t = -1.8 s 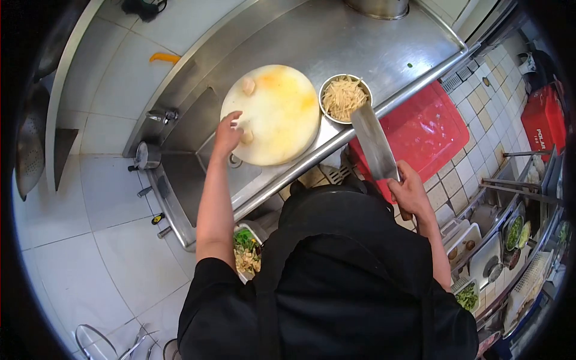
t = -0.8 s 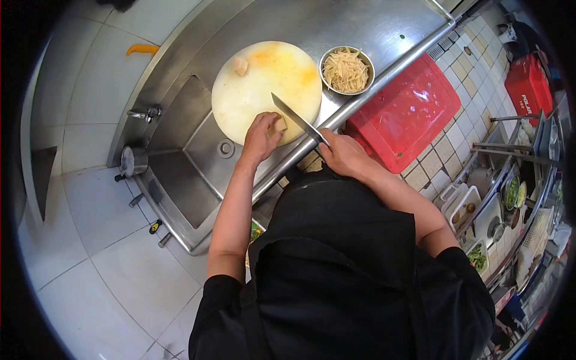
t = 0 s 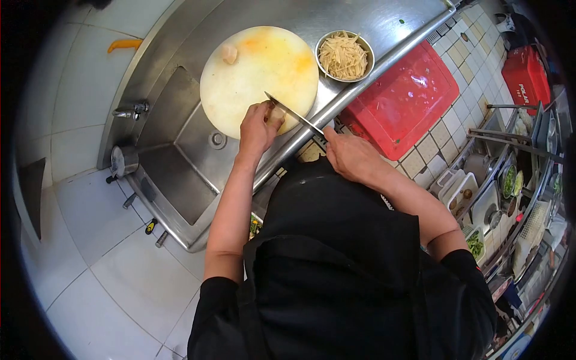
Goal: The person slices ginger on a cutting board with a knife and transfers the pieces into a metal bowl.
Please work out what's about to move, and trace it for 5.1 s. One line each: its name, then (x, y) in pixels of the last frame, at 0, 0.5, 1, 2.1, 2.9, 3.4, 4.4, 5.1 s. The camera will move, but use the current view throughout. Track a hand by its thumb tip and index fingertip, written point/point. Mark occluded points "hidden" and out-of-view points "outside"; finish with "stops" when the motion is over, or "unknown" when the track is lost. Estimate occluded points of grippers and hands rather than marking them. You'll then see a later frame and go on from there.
steel cleaver: (299, 117) (285, 107) (295, 115) (283, 107) (284, 108) (285, 111) (282, 108) (281, 107)
right hand: (332, 147)/(333, 138) (318, 132)/(317, 124) (330, 143)/(332, 132) (317, 129)/(316, 123) (317, 131)/(318, 121) (319, 134)/(319, 126) (317, 132)/(318, 124) (315, 127)/(315, 119)

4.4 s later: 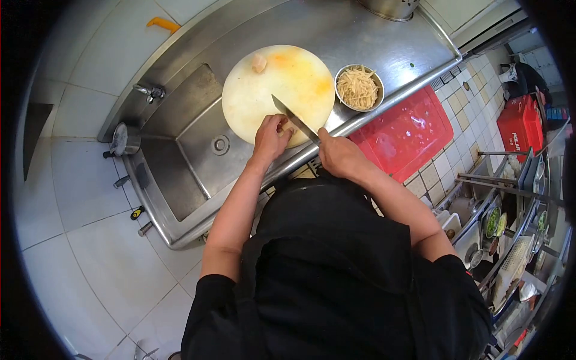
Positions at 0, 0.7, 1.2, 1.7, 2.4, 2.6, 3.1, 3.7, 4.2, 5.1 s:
steel cleaver: (298, 121) (297, 121) (302, 126) (296, 122) (295, 122) (298, 123) (296, 120) (336, 116) (341, 124) (343, 125)
piece of ginger: (287, 127) (287, 127) (286, 128) (287, 128) (287, 128) (286, 128) (286, 127) (297, 121) stops
left hand: (292, 132)/(286, 119) (292, 130)/(286, 121) (292, 131)/(285, 120) (292, 131)/(286, 120) (292, 131)/(286, 119) (291, 131)/(285, 120) (292, 130)/(286, 121) (293, 116)/(296, 110) (303, 130)/(299, 116) (307, 123)/(305, 109)
right hand: (325, 149)/(327, 142) (325, 144)/(325, 138) (330, 152)/(332, 145) (322, 147)/(326, 140) (322, 148)/(324, 141) (325, 149)/(328, 143) (320, 146)/(325, 140) (354, 144)/(357, 138) (357, 149)/(359, 145) (359, 152)/(362, 147)

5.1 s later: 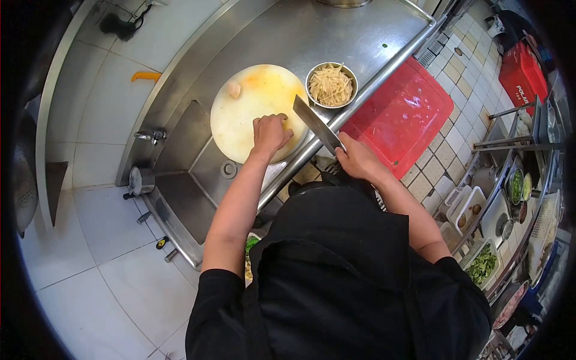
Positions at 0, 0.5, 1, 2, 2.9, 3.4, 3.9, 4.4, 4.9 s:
steel cleaver: (319, 127) (323, 131) (321, 134) (312, 132) (307, 131) (283, 139) (281, 144) stops
piece of ginger: (284, 131) (276, 133) (276, 136) (276, 135) (276, 135) (273, 143) stops
left hand: (290, 133)/(285, 120) (284, 120)/(282, 115) (270, 133)/(270, 131) (282, 139)/(278, 129) (284, 138)/(271, 120) (272, 145)/(268, 139) stops
right hand: (340, 149)/(344, 143) (344, 153)/(349, 149) (343, 155)/(347, 151) (335, 156)/(335, 146) (330, 153)/(331, 144) (312, 159)/(314, 151) (310, 166)/(313, 157) (304, 164)/(308, 157) (304, 162)/(308, 156)

